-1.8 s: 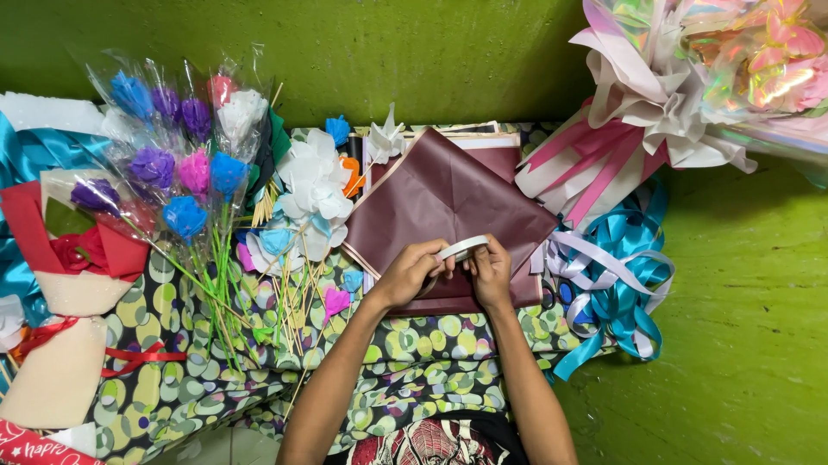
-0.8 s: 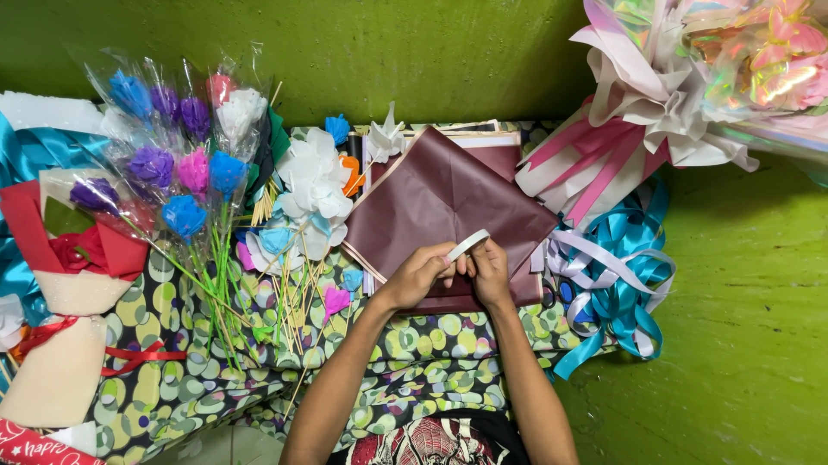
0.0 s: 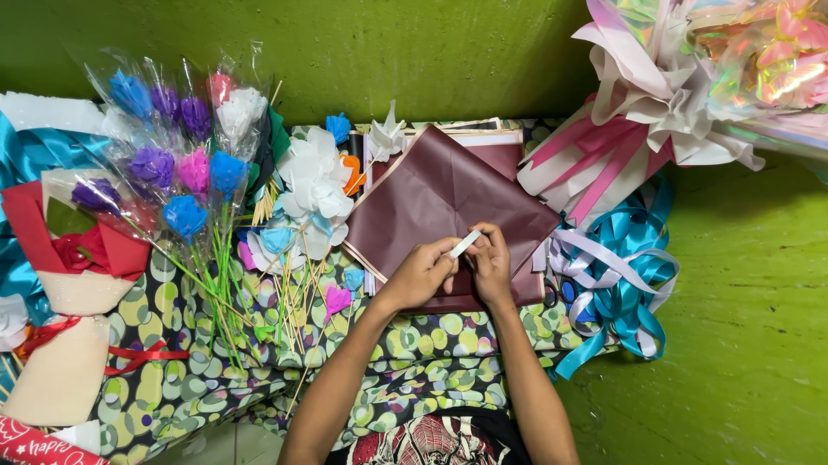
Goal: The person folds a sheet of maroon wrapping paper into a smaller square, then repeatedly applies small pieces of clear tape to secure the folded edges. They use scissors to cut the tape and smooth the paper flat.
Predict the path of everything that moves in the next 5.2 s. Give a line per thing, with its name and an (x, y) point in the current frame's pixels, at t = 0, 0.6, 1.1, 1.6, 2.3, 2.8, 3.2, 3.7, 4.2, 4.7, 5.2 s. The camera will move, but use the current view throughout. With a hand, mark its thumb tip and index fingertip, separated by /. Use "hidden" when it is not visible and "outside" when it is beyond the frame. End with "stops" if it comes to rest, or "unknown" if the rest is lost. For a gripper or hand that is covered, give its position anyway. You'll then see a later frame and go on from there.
roll of clear tape: (464, 244) (466, 243) (457, 254) (456, 267) (448, 258) (457, 261) (458, 262) (456, 258) (456, 258) (457, 257) (458, 232)
left hand: (454, 259)/(474, 263) (452, 251)/(454, 270) (451, 262)/(461, 261) (449, 276)/(453, 286) (446, 242)/(435, 259) (461, 245)/(446, 254) (461, 246)/(445, 257) (459, 242)/(444, 257) (459, 243)/(445, 258) (458, 242)/(445, 257) (456, 241)/(452, 230)
right hand: (479, 236)/(471, 229) (485, 236)/(470, 237) (488, 255)/(462, 242) (468, 252)/(464, 270) (459, 254)/(451, 265) (460, 265)/(454, 280) (462, 264)/(460, 278) (460, 260)/(462, 277) (461, 261)/(462, 276) (463, 261)/(461, 278) (454, 254)/(444, 255)

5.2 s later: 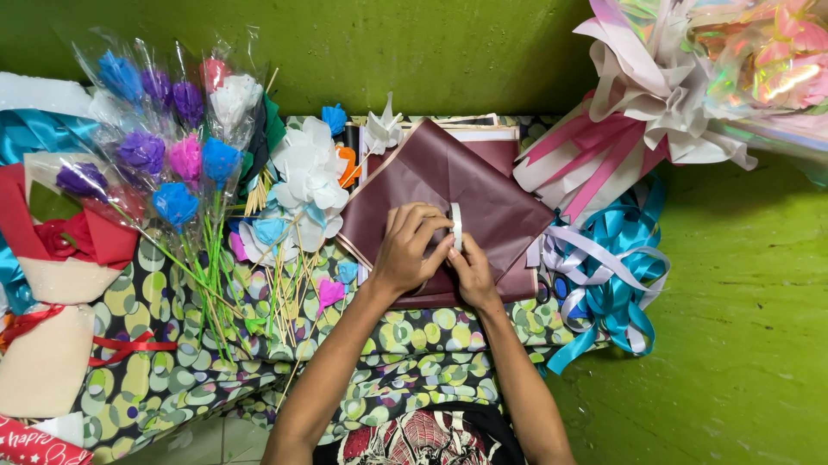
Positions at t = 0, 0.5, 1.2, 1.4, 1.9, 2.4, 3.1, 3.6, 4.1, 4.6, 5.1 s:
roll of clear tape: (455, 227) (452, 228) (437, 232) (441, 239) (434, 241) (431, 244) (431, 242) (427, 240) (426, 238) (434, 239) (437, 246)
black-handled scissors: hidden hidden hidden hidden hidden hidden hidden (605, 319) (589, 211) (521, 233) (463, 221)
left hand: (454, 237)/(450, 225) (439, 237)/(435, 237) (414, 217)/(410, 221) (407, 214)/(406, 215) (411, 218)/(409, 219) (415, 222)/(413, 220) (412, 219)/(410, 216) (409, 211)/(407, 213) (406, 209)/(404, 207) (414, 212)/(413, 211) (412, 218)/(412, 220)
right hand: (451, 250)/(441, 251) (437, 248)/(434, 251) (431, 253)/(428, 257) (442, 256)/(452, 272) (440, 259)/(445, 237) (522, 274)/(522, 271) (566, 309)/(582, 296) (602, 340)/(617, 327) (587, 242)/(596, 227) (520, 223)/(524, 216) (453, 234)/(459, 223)

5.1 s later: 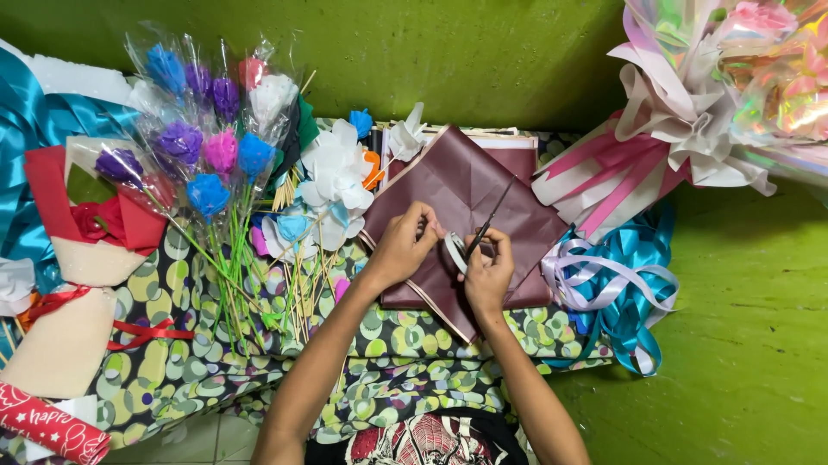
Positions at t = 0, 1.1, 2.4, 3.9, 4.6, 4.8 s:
roll of clear tape: (455, 253) (458, 246) (505, 237) stops
black-handled scissors: (484, 230) (505, 256) (609, 270) (571, 251) stops
left hand: (435, 223)/(435, 226) (450, 222)/(447, 220) (448, 228)/(445, 235) (459, 262)/(460, 263) (455, 269)/(460, 273) (455, 289)/(460, 275)
right hand: (471, 243)/(478, 232) (528, 280)/(539, 258) (621, 295)/(636, 282) (477, 283)/(484, 286) (490, 288)/(474, 283) (482, 271)/(475, 268)

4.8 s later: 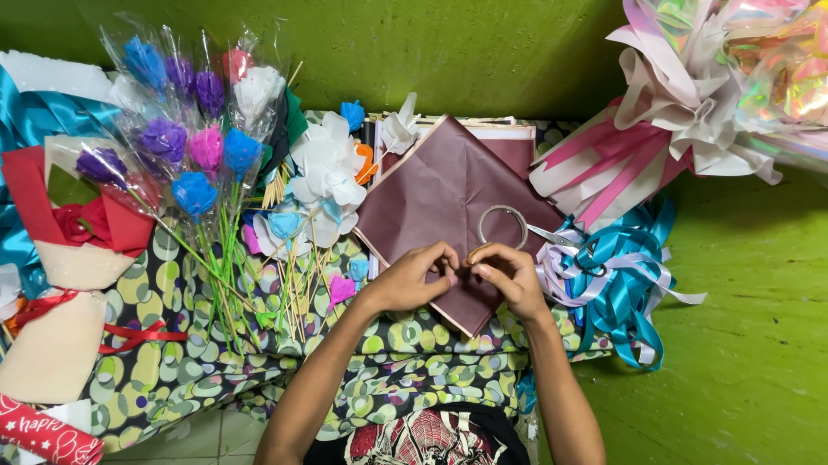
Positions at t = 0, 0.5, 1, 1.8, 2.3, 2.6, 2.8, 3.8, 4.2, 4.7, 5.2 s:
left hand: (451, 284)/(456, 269) (461, 306)/(465, 293) (457, 272)/(456, 249) (454, 277)/(456, 261) (451, 253)/(448, 229) (455, 245)/(457, 242) (455, 240)/(453, 240) (452, 238)/(448, 237) (453, 237)/(448, 237) (453, 235)/(448, 234) (453, 233)/(449, 228)
right hand: (478, 266)/(471, 262) (481, 246)/(481, 240) (493, 243)/(505, 225) (465, 249)/(468, 234) (458, 245)/(461, 241) (457, 251)/(457, 244) (455, 255)/(457, 242) (457, 259)/(463, 256) (457, 260)/(474, 258) (460, 261)/(471, 254) (461, 264)/(457, 259)

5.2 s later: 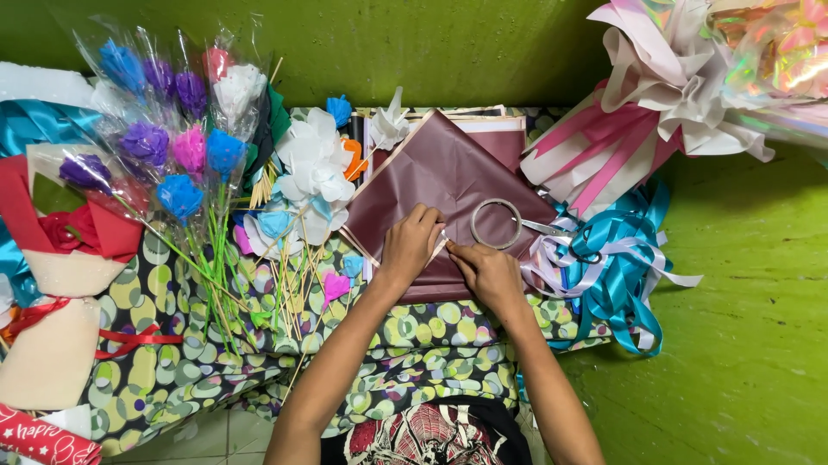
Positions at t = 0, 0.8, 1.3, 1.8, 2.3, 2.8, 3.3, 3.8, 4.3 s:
roll of clear tape: (495, 223) (495, 223) (495, 223) (495, 223) (495, 224) (462, 218) (448, 227) (445, 237) (447, 236)
left hand: (443, 227)/(440, 222) (446, 238)/(439, 219) (445, 270)/(445, 254) (444, 287)/(446, 264) (447, 262)/(449, 253) (469, 242)/(474, 220) (435, 221)/(457, 219) stops
right hand: (453, 257)/(448, 252) (453, 258)/(449, 253) (464, 261)/(461, 251) (460, 273)/(461, 259) (484, 255)/(488, 239) (470, 244)/(469, 239) (453, 255)/(451, 251) (452, 259)/(443, 261) (459, 253)/(448, 263)

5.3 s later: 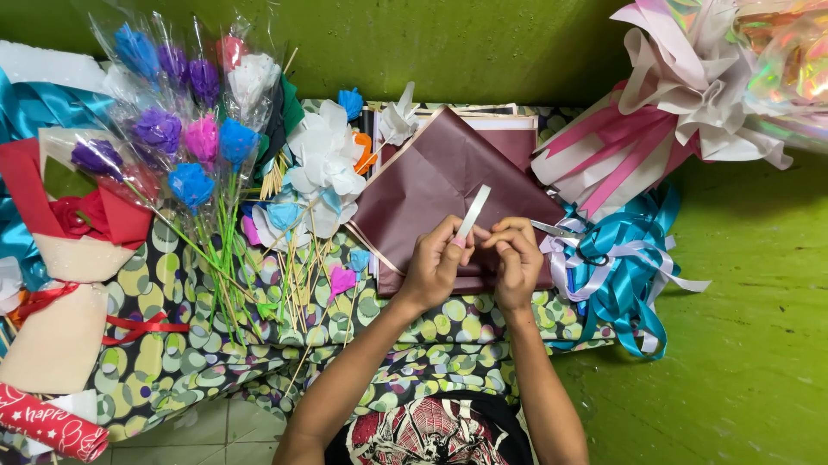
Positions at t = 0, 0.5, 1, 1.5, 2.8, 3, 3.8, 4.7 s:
roll of clear tape: (472, 216) (498, 255) (494, 253) (493, 249) (485, 261) (471, 249) (466, 257) (469, 256)
left hand: (466, 240)/(474, 250) (486, 277)/(498, 280) (482, 268)/(486, 287) (481, 275)/(481, 289) (472, 251)/(483, 270) (457, 223)/(463, 242) (470, 235)/(462, 249) (473, 234)/(466, 248)
right hand: (502, 241)/(484, 244) (527, 209)/(509, 243) (510, 214)/(505, 246) (534, 219)/(486, 237) (501, 239)/(499, 267) (494, 241)/(481, 268) (470, 258)/(468, 278) (472, 259)/(471, 277)

